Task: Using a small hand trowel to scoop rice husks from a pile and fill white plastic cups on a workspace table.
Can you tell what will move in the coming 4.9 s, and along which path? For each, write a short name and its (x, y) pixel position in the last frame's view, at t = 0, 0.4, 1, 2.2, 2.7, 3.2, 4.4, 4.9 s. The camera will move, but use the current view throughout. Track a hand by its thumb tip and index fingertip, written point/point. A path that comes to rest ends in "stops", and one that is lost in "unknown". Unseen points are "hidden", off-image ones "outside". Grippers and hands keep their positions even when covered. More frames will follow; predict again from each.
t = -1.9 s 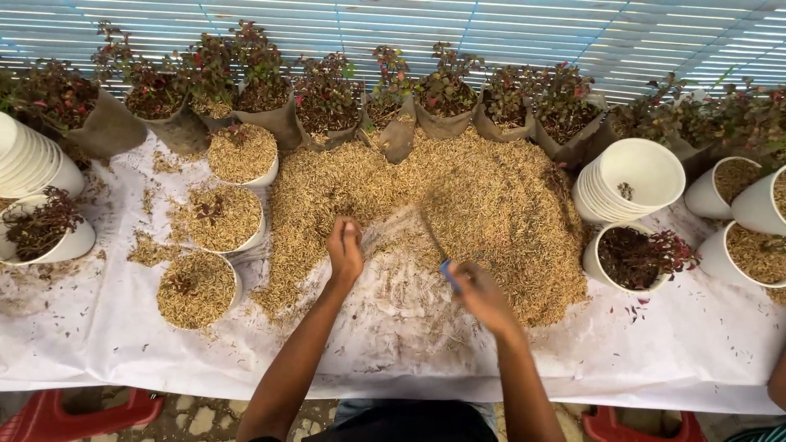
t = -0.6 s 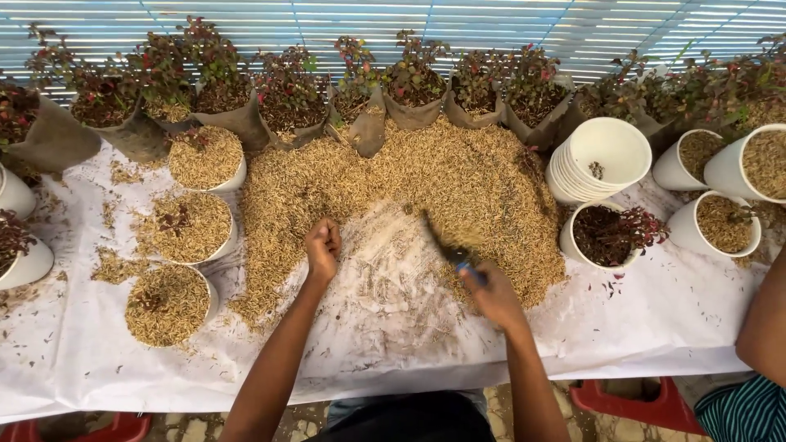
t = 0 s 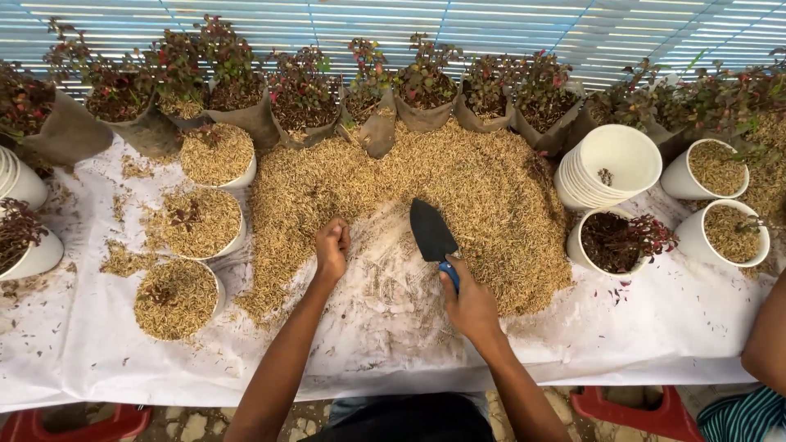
hand trowel with black blade and blue handle: (438, 248) (434, 250) (429, 254) (432, 236) (393, 270) (490, 204) (465, 226) (480, 195)
left hand: (340, 225)/(347, 236) (340, 226)/(347, 237) (340, 226)/(346, 238) (335, 227)/(343, 237) (310, 227)/(319, 236) (328, 227)/(333, 237) (331, 232)/(333, 237) (333, 234)/(334, 238)
right hand: (440, 278)/(443, 261) (435, 281)/(438, 265) (438, 284)/(433, 272) (443, 249)/(435, 248) (413, 291)/(406, 280) (508, 218)/(492, 228) (476, 231)/(469, 233) (488, 208)/(483, 214)

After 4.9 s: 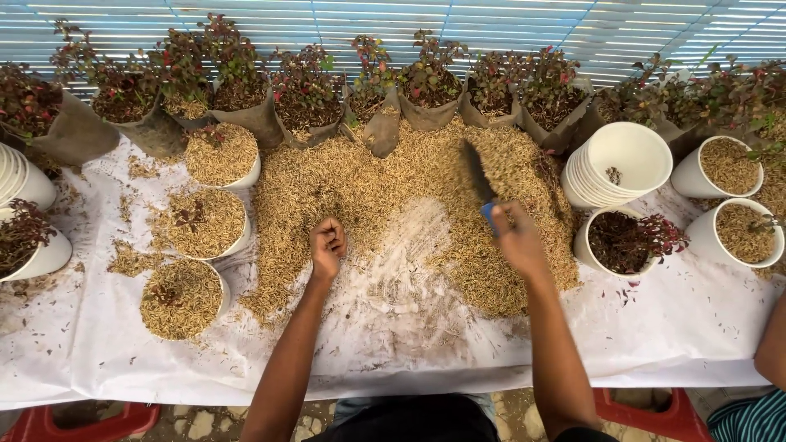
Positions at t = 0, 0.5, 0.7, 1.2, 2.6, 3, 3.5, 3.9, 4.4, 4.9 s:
hand trowel with black blade and blue handle: (484, 194) (397, 274) (403, 260) (497, 203) (380, 233) (465, 205) (395, 302) (461, 240) (492, 200) (406, 258)
left hand: (336, 234)/(337, 238) (333, 235)/(335, 239) (329, 235)/(332, 239) (345, 237)/(345, 243) (312, 207)/(320, 208) (358, 218)/(363, 228) (331, 226)/(339, 239) (342, 225)/(343, 241) (343, 226)/(345, 242) (333, 224)/(334, 237)
right hand: (492, 207)/(488, 214) (419, 294)/(412, 295) (423, 273)/(418, 270) (514, 222)/(503, 228) (397, 252)/(393, 250) (483, 216)/(472, 219) (417, 325)/(407, 310) (473, 251)/(472, 255) (503, 218)/(497, 225) (419, 283)/(415, 278)

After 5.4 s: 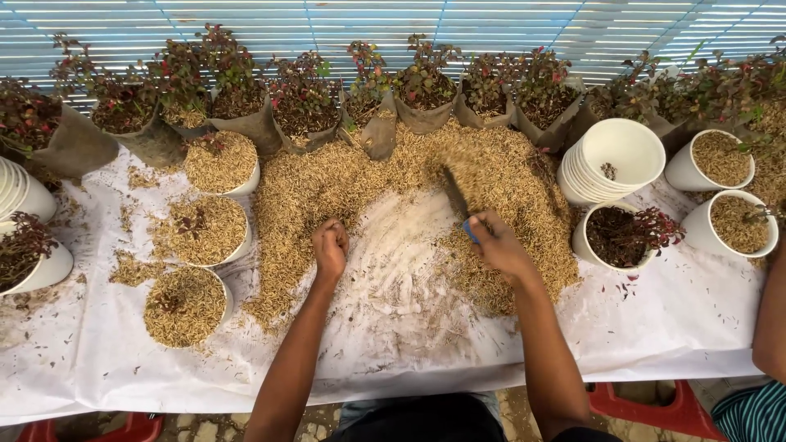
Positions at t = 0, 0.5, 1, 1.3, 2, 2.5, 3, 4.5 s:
hand trowel with black blade and blue handle: (462, 211) (413, 276) (466, 237) (484, 214) (449, 211) (442, 237) (497, 215) (459, 232)
right hand: (474, 219)/(469, 223) (427, 298)/(422, 301) (469, 250)/(472, 249) (500, 227)/(492, 235) (453, 221)/(452, 225) (456, 248)/(449, 253) (513, 227)/(500, 233) (469, 250)/(473, 253)

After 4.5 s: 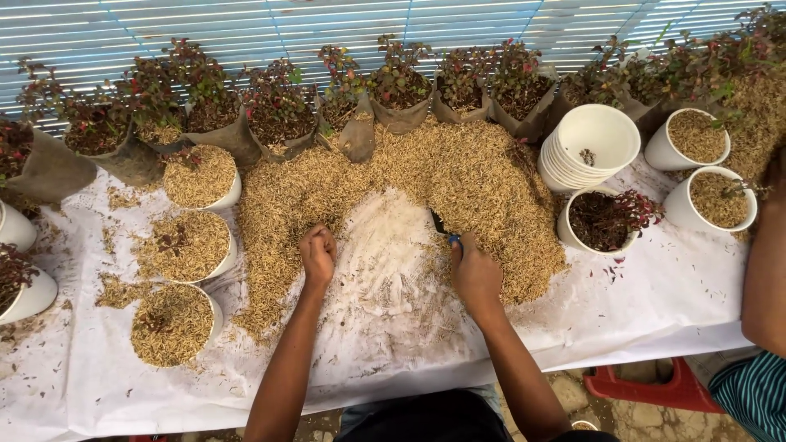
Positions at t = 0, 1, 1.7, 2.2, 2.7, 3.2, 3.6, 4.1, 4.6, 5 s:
hand trowel with black blade and blue handle: (442, 230) (447, 234) (447, 234) (447, 234) (444, 233) (441, 232) (439, 232) (453, 231) (449, 232) (461, 230)
white plastic cup: (598, 140) (602, 137) (601, 137) (606, 115) (410, 203) (388, 219) stops
left hand: (324, 232)/(325, 248) (331, 233)/(333, 248) (330, 233)/(335, 248) (333, 234)/(336, 249) (362, 239)/(350, 220) (403, 256)/(359, 201) (404, 250)/(362, 195) stops
right hand: (452, 248)/(457, 249) (576, 187)/(582, 158) (585, 174)/(584, 168) (586, 164)/(593, 160) (436, 239)/(430, 232) (426, 246)/(413, 234) (451, 264)/(462, 250) (457, 248)/(466, 251) (455, 261)/(466, 255) (472, 259)/(480, 248)

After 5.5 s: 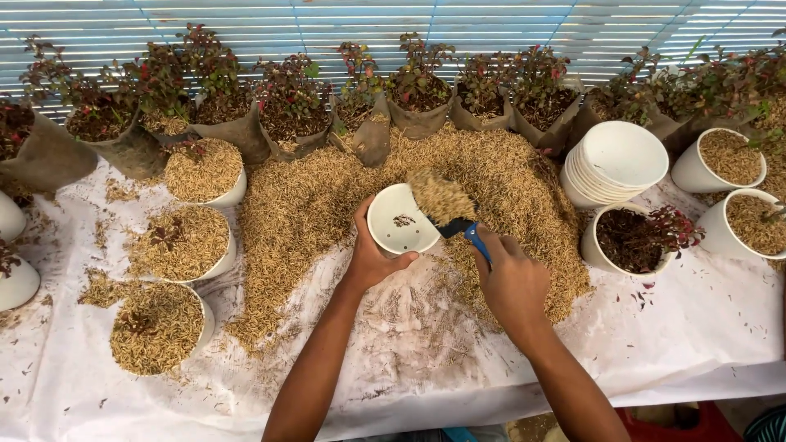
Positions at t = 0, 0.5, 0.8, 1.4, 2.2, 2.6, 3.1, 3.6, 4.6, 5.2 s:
hand trowel with black blade and blue handle: (458, 225) (472, 262) (460, 258) (485, 245) (450, 174) (483, 194) (453, 212) (458, 208) (442, 221) (456, 212)
white plastic cup: (404, 220) (388, 210) (388, 210) (398, 215) (409, 222) stops
left hand: (420, 260)/(373, 200) (402, 243)/(352, 194) (404, 242)/(349, 196) (414, 250)/(362, 197) (417, 261)/(375, 196) stops
right hand: (472, 249)/(477, 230) (485, 295)/(490, 284) (465, 292)/(472, 286) (497, 282)/(502, 267) (466, 202)/(449, 193) (440, 214)/(441, 201) (445, 225)/(445, 217) (447, 218)/(446, 212) (432, 230)/(427, 219) (444, 223)/(444, 216)

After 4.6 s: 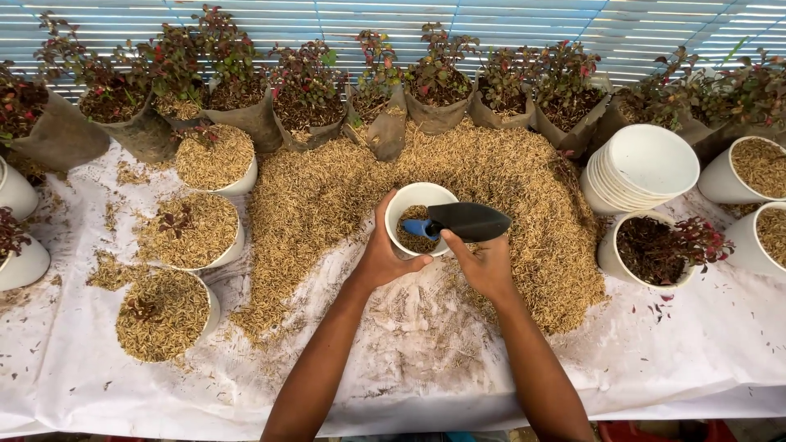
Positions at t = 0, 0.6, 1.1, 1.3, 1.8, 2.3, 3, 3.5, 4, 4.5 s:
hand trowel with black blade and blue handle: (457, 222) (471, 213) (456, 221) (460, 218) (460, 219) (469, 216) (472, 216) (470, 219) (462, 225) (467, 218)
right hand: (445, 231)/(441, 219) (458, 224)/(458, 217) (444, 233)/(440, 225) (455, 230)/(449, 224) (450, 222)/(447, 215) (458, 222)/(460, 210) (461, 228)/(459, 215) (458, 230)/(452, 224) (450, 233)/(445, 227) (455, 222)/(453, 215)

